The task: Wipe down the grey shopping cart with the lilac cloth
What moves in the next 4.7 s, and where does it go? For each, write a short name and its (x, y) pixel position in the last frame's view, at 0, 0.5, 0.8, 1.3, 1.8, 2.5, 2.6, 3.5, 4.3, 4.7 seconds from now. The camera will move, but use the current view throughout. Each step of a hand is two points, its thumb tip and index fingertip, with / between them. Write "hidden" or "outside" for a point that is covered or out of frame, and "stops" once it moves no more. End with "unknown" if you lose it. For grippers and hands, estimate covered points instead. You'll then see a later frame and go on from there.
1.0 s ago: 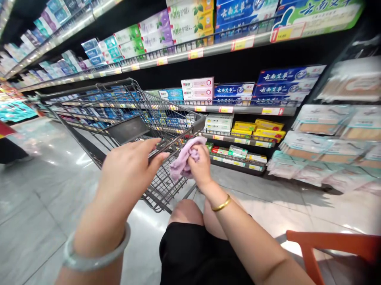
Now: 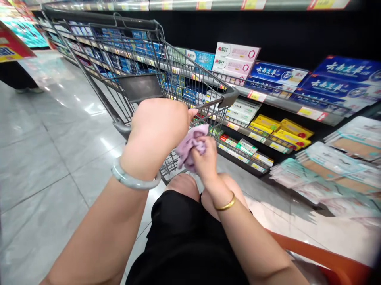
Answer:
grey wire shopping cart: (149, 93) (150, 91) (151, 90) (154, 91) (155, 92) (146, 96) (145, 98) (137, 97) (129, 100) (132, 96)
lilac cloth: (190, 147) (187, 156) (193, 153) (207, 145) (204, 139) (193, 139) (202, 136) (212, 132) (205, 151) (200, 148)
left hand: (195, 111)/(176, 120) (194, 111)/(177, 122) (193, 112)/(174, 121) (189, 114)/(169, 123) (183, 115)/(161, 123) (156, 119)/(130, 127) (152, 119)/(126, 128) (206, 103)/(183, 114) (179, 123)/(161, 134) (207, 114)/(189, 98)
right hand: (194, 150)/(194, 144) (192, 158)/(189, 151) (199, 153)/(196, 146) (211, 144)/(209, 138) (209, 142)/(209, 134) (200, 139)/(197, 133) (206, 136)/(205, 130) (220, 128)/(222, 121) (207, 139)/(205, 135) (205, 142)/(201, 138)

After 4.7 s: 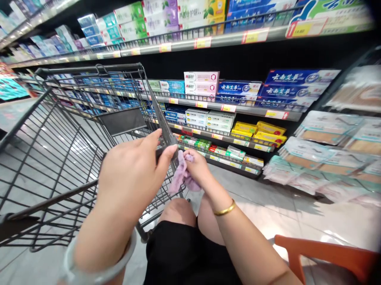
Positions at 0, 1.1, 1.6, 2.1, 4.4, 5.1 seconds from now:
grey wire shopping cart: (95, 150) (104, 150) (102, 146) (104, 148) hidden hidden
lilac cloth: (182, 172) (181, 164) (177, 152) (171, 156) (126, 174) (103, 193)
left hand: (171, 147)/(157, 133) (173, 148)/(155, 163) (169, 153)/(150, 168) (161, 154)/(141, 172) unknown
right hand: (186, 164)/(181, 161) (179, 154)/(177, 145) (172, 144)/(176, 136) (167, 148)/(169, 142) (122, 171)/(122, 160) (112, 192)/(102, 183)

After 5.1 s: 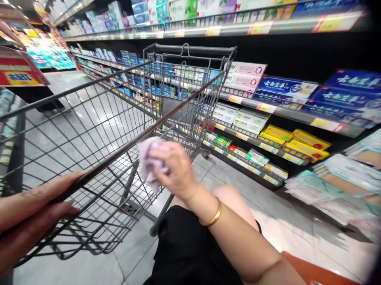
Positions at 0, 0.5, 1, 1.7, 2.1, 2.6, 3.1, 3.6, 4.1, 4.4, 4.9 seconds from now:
grey wire shopping cart: hidden (127, 135) (132, 140) (137, 137) (134, 142) (135, 142) (131, 142) (143, 134) (152, 130) (156, 130) (151, 130)
lilac cloth: (151, 162) (168, 157) (190, 144) (169, 151) (137, 195) (140, 186) (157, 180) (182, 155) (181, 150) (203, 131) (208, 134)
right hand: (157, 163)/(152, 152) (168, 158)/(165, 148) (188, 144)/(189, 134) (163, 158)/(159, 147) (128, 213)/(122, 212) (147, 198)/(144, 197) (164, 184)/(162, 182) (182, 151)/(176, 150) (188, 155)/(182, 152) (207, 135)/(203, 129) (213, 137)/(208, 131)

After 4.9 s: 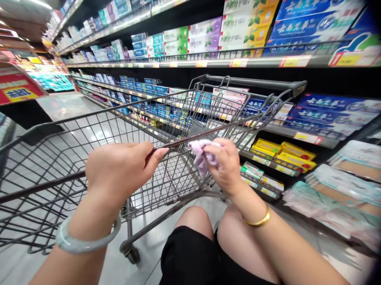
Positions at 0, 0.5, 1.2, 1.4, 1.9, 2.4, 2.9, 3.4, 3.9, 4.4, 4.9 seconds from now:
grey wire shopping cart: (149, 154) (160, 156) (151, 162) (155, 159) (161, 160) (177, 146) (177, 145) (179, 153) (180, 149) (178, 147) (175, 145)
lilac cloth: (202, 155) (190, 167) (177, 195) (195, 183) (217, 158) (238, 145) (230, 142) (230, 147) (232, 157) (199, 171) (183, 188)
left hand: (163, 152)/(141, 163) (156, 153)/(131, 166) (193, 155)/(184, 139) (205, 149)/(199, 137) (206, 139)/(194, 150) (196, 141)/(188, 152) (192, 140)/(183, 153) (203, 134)/(199, 135) (211, 136)/(199, 139) (204, 135)/(195, 138) (194, 134)/(188, 136)
right hand: (207, 157)/(202, 153) (189, 181)/(184, 179) (167, 214)/(168, 212) (171, 207)/(170, 205) (213, 158)/(210, 154) (249, 143)/(249, 135) (240, 145)/(241, 138) (236, 154)/(235, 147) (233, 163)/(231, 157) (196, 184)/(192, 181) (180, 200)/(178, 199)

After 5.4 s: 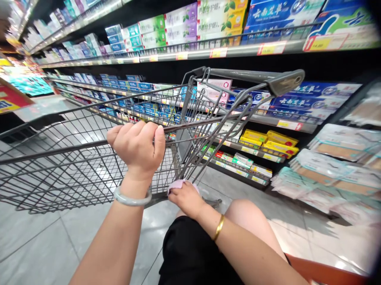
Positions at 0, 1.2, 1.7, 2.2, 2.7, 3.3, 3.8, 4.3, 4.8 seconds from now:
grey wire shopping cart: (140, 149) (145, 144) (132, 141) (112, 148) (88, 152) (78, 159) (38, 161) (27, 155) (16, 153)
lilac cloth: (177, 185) (208, 154) (226, 139) (232, 112) (312, 93) (228, 150) (210, 155) (203, 107) (195, 94)
left hand: (161, 131)/(158, 138) (215, 120)/(207, 118) (207, 120)/(201, 131) (198, 123)/(193, 134) (189, 126)/(184, 140) (168, 132)/(169, 146) (165, 140)/(171, 128) (184, 118)/(197, 121) (181, 115)/(190, 130)
right hand: (171, 197)/(172, 197) (190, 161)/(187, 161) (222, 142)/(216, 140) (234, 112)/(224, 101) (295, 98)/(304, 80) (227, 156)/(226, 154) (208, 139)/(209, 127) (199, 107)/(194, 101) (191, 105)/(185, 106)

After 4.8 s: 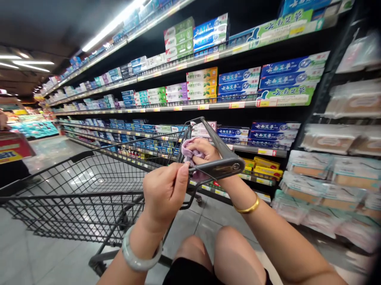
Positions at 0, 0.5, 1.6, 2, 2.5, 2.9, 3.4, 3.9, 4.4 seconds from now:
grey wire shopping cart: (122, 194) (145, 190) (154, 190) (150, 191) (142, 190) (136, 191) (131, 195) (122, 194) (115, 197)
lilac cloth: (190, 151) (187, 193) (180, 229) (176, 239) (179, 234) (193, 216) (200, 202) (217, 182) (200, 176)
left hand: (185, 168)/(189, 173) (185, 162)/(187, 164) (204, 185)/(180, 159) (205, 184)/(180, 159) (203, 183)/(180, 162) (197, 188)/(178, 162) (187, 196)/(179, 164) (181, 189)/(176, 167) (171, 187)/(169, 170)
right hand: (189, 157)/(186, 158) (185, 175)/(186, 172) (179, 209)/(179, 203) (175, 219)/(178, 212) (180, 209)/(183, 201) (197, 202)/(201, 195) (199, 206)/(197, 203) (215, 184)/(209, 180) (199, 188)/(188, 190)

